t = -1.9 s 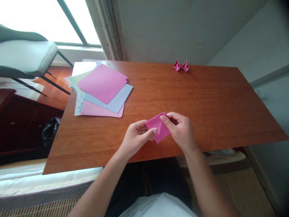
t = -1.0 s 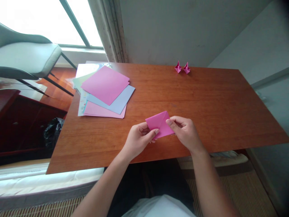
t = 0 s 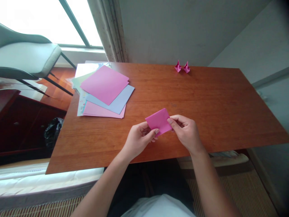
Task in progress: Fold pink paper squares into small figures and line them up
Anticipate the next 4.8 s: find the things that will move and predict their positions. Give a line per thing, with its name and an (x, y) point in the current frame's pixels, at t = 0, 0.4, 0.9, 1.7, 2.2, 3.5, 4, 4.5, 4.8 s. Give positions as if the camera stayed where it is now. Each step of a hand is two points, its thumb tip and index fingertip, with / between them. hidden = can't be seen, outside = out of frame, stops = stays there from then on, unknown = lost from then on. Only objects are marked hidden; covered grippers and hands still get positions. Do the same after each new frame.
folded pink paper: (159, 122) (161, 122) (163, 128) (164, 129) (163, 131) (158, 129) stops
left hand: (161, 131)/(160, 130) (157, 126)/(156, 124) (155, 123)/(157, 120) (152, 137)/(157, 128) (157, 141)/(162, 136) (153, 136)/(157, 134) (156, 138)/(158, 133) (156, 134)/(158, 130) (159, 135)/(161, 130)
right hand: (168, 120)/(165, 123) (169, 119)/(166, 121) (170, 121)/(164, 123) (169, 122)/(163, 123) (167, 124)/(160, 125) (167, 133)/(161, 129) (167, 132)/(160, 128) (167, 131)/(161, 130) (167, 132)/(162, 131)

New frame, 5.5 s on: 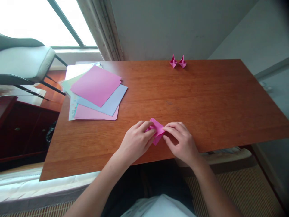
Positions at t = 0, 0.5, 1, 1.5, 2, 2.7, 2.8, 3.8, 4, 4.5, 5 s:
folded pink paper: (156, 130) (157, 130) (155, 130) (154, 131) (152, 126) stops
left hand: (155, 135)/(156, 133) (153, 133)/(155, 131) (152, 130)/(153, 129) (143, 132)/(146, 128) (159, 151)/(161, 132) (168, 151)/(160, 130) stops
right hand: (166, 135)/(161, 130) (163, 131)/(161, 132) (160, 127)/(157, 127) (160, 126)/(158, 128) (159, 124)/(157, 126) (160, 123)/(156, 122) stops

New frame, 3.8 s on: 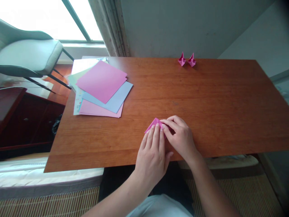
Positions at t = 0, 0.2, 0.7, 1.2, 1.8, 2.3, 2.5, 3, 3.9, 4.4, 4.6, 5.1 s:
folded pink paper: (156, 125) (156, 125) (156, 125) (156, 124) (157, 124) (157, 124) (157, 124) (158, 125) (157, 130) (159, 131) stops
right hand: (165, 125)/(159, 122) (164, 125)/(160, 122) (164, 125)/(160, 122) (164, 126)/(161, 123) (164, 126)/(162, 123) (164, 126)/(162, 123) (164, 126)/(162, 123) (170, 127)/(163, 123) (166, 127)/(162, 121) (166, 128)/(165, 122) (165, 130)/(166, 124) (166, 129)/(166, 129)

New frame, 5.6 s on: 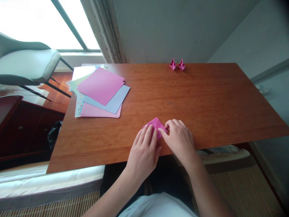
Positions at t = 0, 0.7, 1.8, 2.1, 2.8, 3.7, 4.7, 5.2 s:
folded pink paper: (157, 127) (157, 127) (156, 131) (156, 131) (155, 130) (153, 124) stops
left hand: (158, 146)/(158, 130) (158, 146)/(158, 130) (150, 131)/(151, 129) (149, 127)/(149, 120) (146, 137)/(153, 130) (148, 129)/(151, 124) (150, 139)/(155, 122) (167, 148)/(160, 127)
right hand: (161, 129)/(166, 131) (163, 131)/(162, 129) (166, 139)/(156, 135) (170, 133)/(160, 128) (163, 131)/(157, 128) (160, 126)/(157, 126) (159, 123)/(156, 124) (159, 123)/(156, 122)

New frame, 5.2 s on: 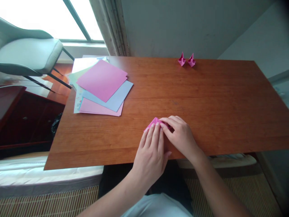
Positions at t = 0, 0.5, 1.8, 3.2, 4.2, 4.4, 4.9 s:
left hand: (169, 151)/(163, 129) (165, 149)/(162, 128) (149, 137)/(155, 127) (167, 148)/(161, 126) (169, 151)/(160, 127) (165, 146)/(161, 127) (158, 138)/(162, 127)
right hand: (163, 124)/(159, 122) (161, 124)/(159, 123) (161, 123)/(159, 122) (162, 123)/(159, 123) (165, 124)/(163, 126) (165, 125)/(163, 127) (161, 122)/(161, 124)

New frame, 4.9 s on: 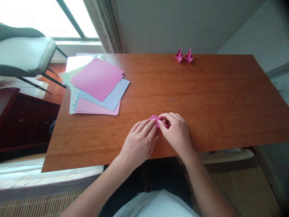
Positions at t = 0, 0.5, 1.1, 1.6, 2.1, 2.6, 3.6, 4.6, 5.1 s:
left hand: (156, 136)/(161, 125) (142, 125)/(146, 123) (147, 125)/(148, 122) (152, 136)/(157, 123) (163, 144)/(160, 126) (166, 146)/(160, 127) (151, 147)/(146, 127) (151, 127)/(155, 123) (150, 121)/(152, 122)
right hand: (159, 120)/(159, 122) (160, 121)/(159, 122) (160, 121)/(159, 122) (160, 121)/(159, 122) (160, 121)/(159, 121) (160, 124)/(158, 120) (163, 123)/(159, 117) (163, 125)/(162, 119) (157, 124)/(157, 118)

